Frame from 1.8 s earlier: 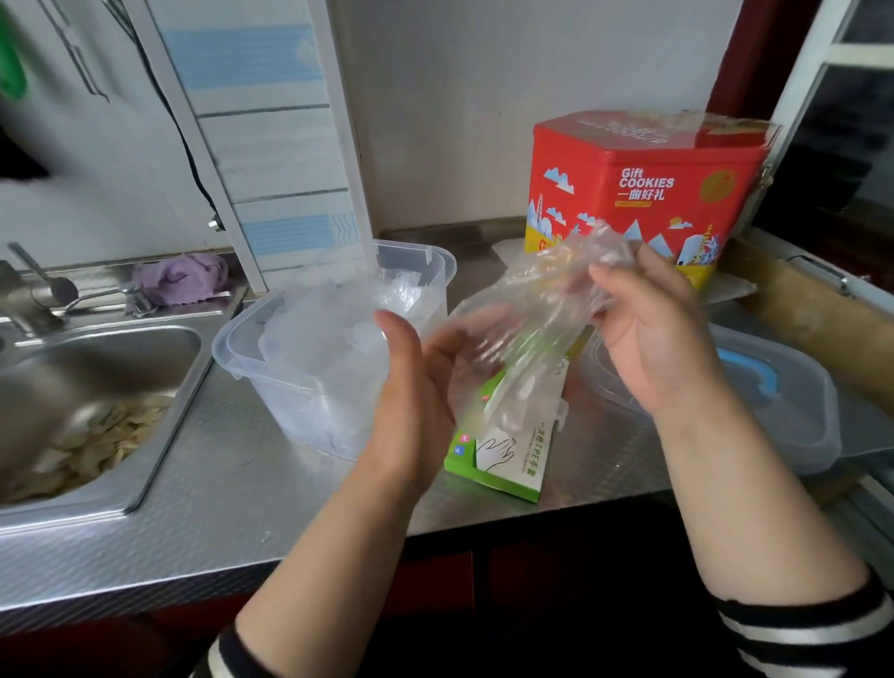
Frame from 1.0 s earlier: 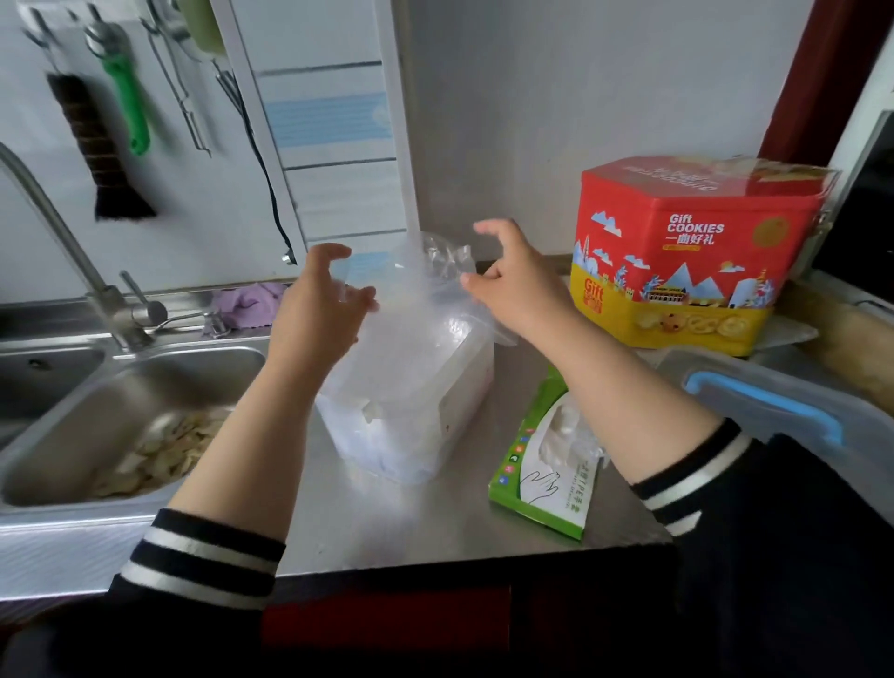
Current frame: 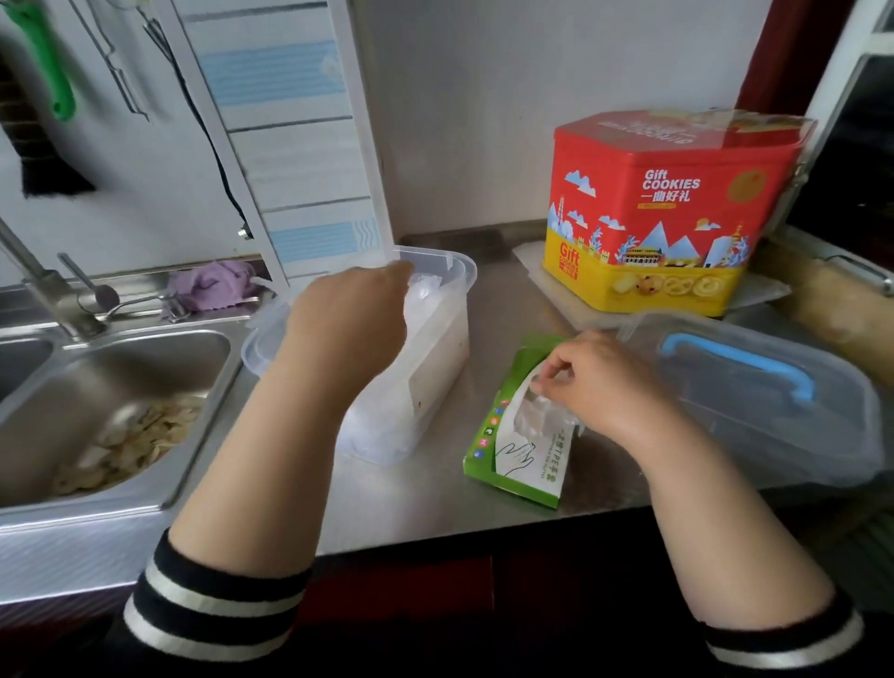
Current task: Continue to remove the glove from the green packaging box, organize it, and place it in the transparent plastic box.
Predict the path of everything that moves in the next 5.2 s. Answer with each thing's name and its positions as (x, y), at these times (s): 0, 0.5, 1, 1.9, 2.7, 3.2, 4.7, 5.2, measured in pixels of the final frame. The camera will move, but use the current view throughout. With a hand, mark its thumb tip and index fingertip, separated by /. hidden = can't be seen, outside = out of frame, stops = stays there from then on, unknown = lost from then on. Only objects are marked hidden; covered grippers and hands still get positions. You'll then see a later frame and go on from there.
green glove packaging box: (525, 426) (525, 426) (525, 426) (537, 428) (543, 433) (526, 439) (526, 439) (532, 429)
clear plastic glove: (398, 319) (389, 323) (364, 327) (364, 327) (364, 327) (364, 327) hidden hidden
clear plastic glove: hidden hidden hidden (522, 421) (541, 380) (546, 347) (366, 317) (353, 320)
left hand: (381, 285)/(393, 273) (380, 332)/(393, 337) (330, 286)/(325, 255) (539, 453)/(511, 377) (545, 462)/(534, 402) (530, 317)/(510, 282) (319, 294)/(333, 287) (559, 448)/(534, 360)
right hand: (529, 381)/(542, 384) (519, 397)/(531, 382) (535, 394)/(554, 409) (529, 389)/(534, 407) (566, 322)/(563, 337) (610, 286)/(600, 282) (421, 195)/(420, 206) (533, 408)/(528, 395)

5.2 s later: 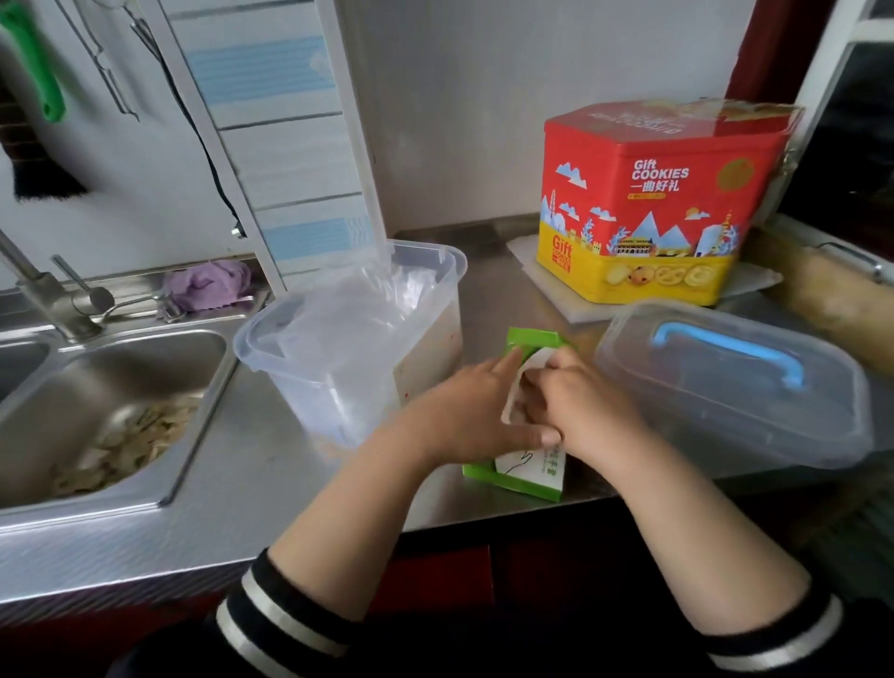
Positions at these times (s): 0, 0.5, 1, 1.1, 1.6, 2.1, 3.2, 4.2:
clear plastic glove: hidden (528, 409) (535, 413) (532, 416) (527, 395) (514, 394) (452, 302) (369, 295)
left hand: (553, 437)/(528, 351) (569, 461)/(509, 363) (566, 459)/(515, 368) (557, 453)/(512, 367) (560, 458)/(502, 375) (528, 464)/(492, 375) (367, 250)/(375, 247) (360, 350)/(346, 332)
right hand: (527, 399)/(522, 386) (523, 399)/(531, 412) (538, 374)/(541, 383) (532, 394)/(540, 401) (532, 364)/(555, 378) (520, 345)/(517, 314) (516, 230)/(539, 181) (395, 213)/(393, 222)

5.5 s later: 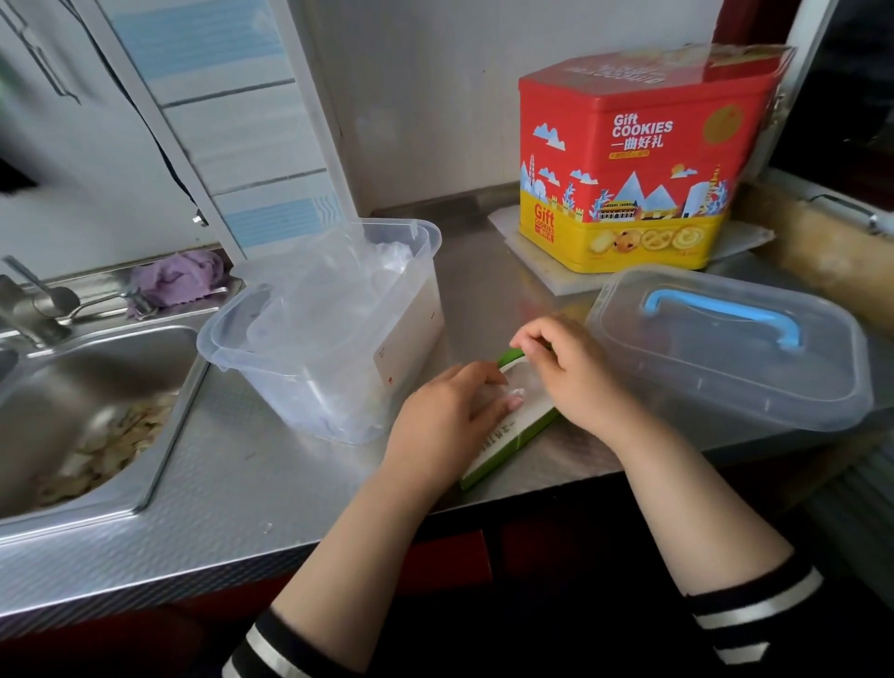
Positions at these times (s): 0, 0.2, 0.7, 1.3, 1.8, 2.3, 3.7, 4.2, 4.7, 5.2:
clear plastic glove: hidden hidden (505, 378) (504, 378) (502, 366) (529, 355) (523, 263) (293, 270) (314, 287) (295, 289)
left hand: (517, 389)/(502, 378) (503, 365)/(492, 376) (476, 314)/(477, 349) (480, 362)/(478, 370) (470, 332)/(484, 356) (543, 403)/(480, 327) (527, 287)/(468, 239) (207, 253)/(269, 255) (336, 332)/(307, 293) (295, 276)/(300, 279)
right hand: (525, 339)/(514, 346) (522, 358)/(501, 341) (524, 366)/(503, 347) (527, 362)/(506, 341) (504, 360)/(503, 359) (543, 298)/(538, 311) (526, 133)/(572, 207) (359, 196)/(389, 214) (366, 254)/(373, 204) (453, 282)/(464, 282)

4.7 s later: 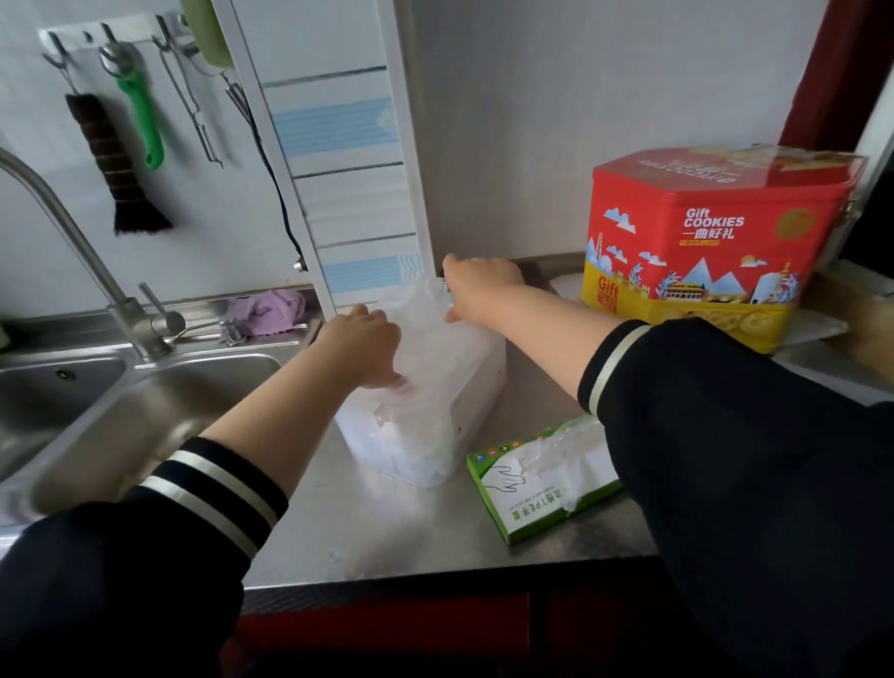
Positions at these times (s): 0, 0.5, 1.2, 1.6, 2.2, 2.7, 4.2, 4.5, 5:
green glove packaging box: (556, 472) (556, 472) (570, 460) (554, 477) stops
clear plastic glove: (419, 343) (442, 354) (442, 354) (442, 354) (442, 354) (442, 354) hidden hidden hidden
clear plastic glove: hidden hidden (607, 382) (595, 397) (574, 397) (566, 402) (414, 348) (431, 348) (408, 342)
left hand: (412, 379)/(389, 340) (392, 328)/(395, 330) (592, 493)/(560, 399) (590, 394)/(517, 318) (506, 317)/(524, 334) (536, 313)/(535, 331) (322, 274)/(333, 254) (438, 357)/(443, 315) (433, 392)/(452, 359)
right hand: (445, 310)/(456, 267) (533, 347)/(541, 348) (615, 319)/(604, 331) (583, 340)/(587, 348) (570, 412)/(567, 379) (594, 362)/(570, 396) (428, 255)/(437, 243) (430, 278)/(439, 262) (441, 360)/(436, 336)

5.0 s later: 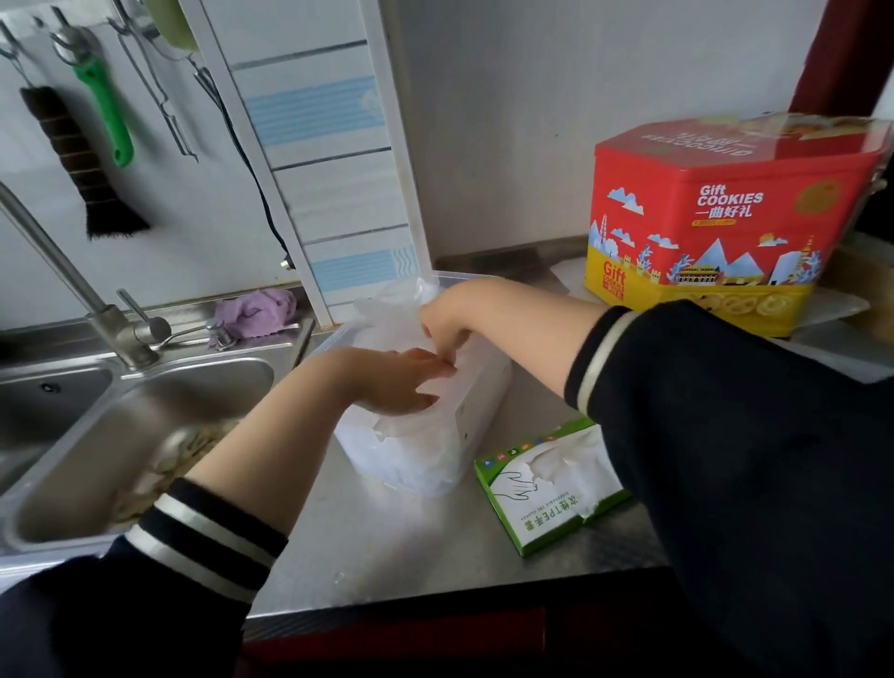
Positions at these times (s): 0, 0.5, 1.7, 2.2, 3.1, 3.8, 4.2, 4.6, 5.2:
green glove packaging box: (562, 482) (562, 482) (567, 478) (579, 473) (573, 476) (569, 478) (562, 475) (572, 472) (572, 472)
clear plastic glove: (405, 343) (413, 345) (414, 361) (414, 361) (414, 361) (414, 361) (414, 361) (414, 361) hidden
clear plastic glove: hidden hidden hidden hidden hidden hidden (541, 374) (571, 375) (483, 326)
left hand: (434, 396)/(452, 359) (421, 410)/(433, 381) (601, 494)/(561, 420) (568, 451)/(561, 453) (559, 429)/(562, 435) (561, 429)/(559, 429) (482, 350)/(500, 364) (507, 300)/(532, 321) (384, 311)/(352, 261)
right hand: (441, 361)/(435, 334) (449, 320)/(433, 327) (569, 432)/(571, 446) (611, 414)/(591, 422) (617, 414)/(592, 420) (594, 426)/(585, 384) (569, 462)/(578, 403) (653, 354)/(600, 318) (518, 243)/(525, 266)

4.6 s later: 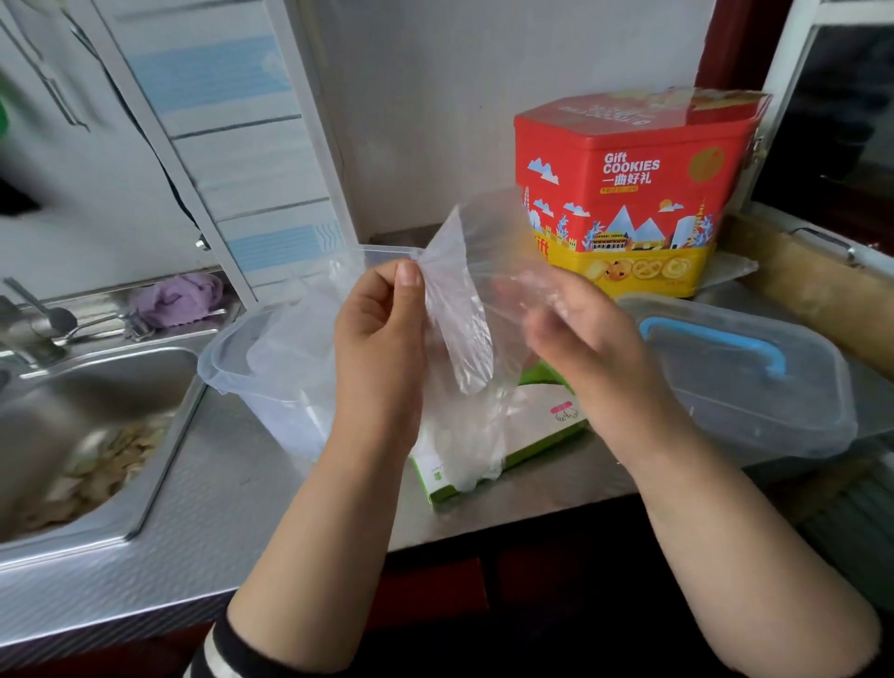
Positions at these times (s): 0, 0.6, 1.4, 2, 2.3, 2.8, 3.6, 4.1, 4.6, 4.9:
clear plastic glove: (461, 328) (390, 291) (335, 272) (335, 305) (345, 302) (339, 321) (322, 324) stops
clear plastic glove: hidden (491, 436) (491, 436) (491, 436) (491, 436) (491, 436) (488, 426) (488, 428) (488, 420) (478, 404)
left hand: (405, 261)/(430, 281) (287, 281)/(247, 228) (300, 259)/(294, 230) (218, 234)/(222, 202) (339, 365)/(364, 272) (336, 377)/(377, 307) (500, 430)/(477, 351) (505, 438)/(475, 366) (509, 440)/(473, 366) (512, 440)/(470, 358)
right hand: (523, 300)/(495, 275) (419, 205)/(432, 231) (338, 159)/(328, 175) (363, 247)/(372, 230) (369, 264)/(376, 240) (451, 294)/(452, 286) (479, 413)/(492, 415) (478, 397)/(505, 404) (487, 394)/(500, 400) (460, 350)/(467, 358)

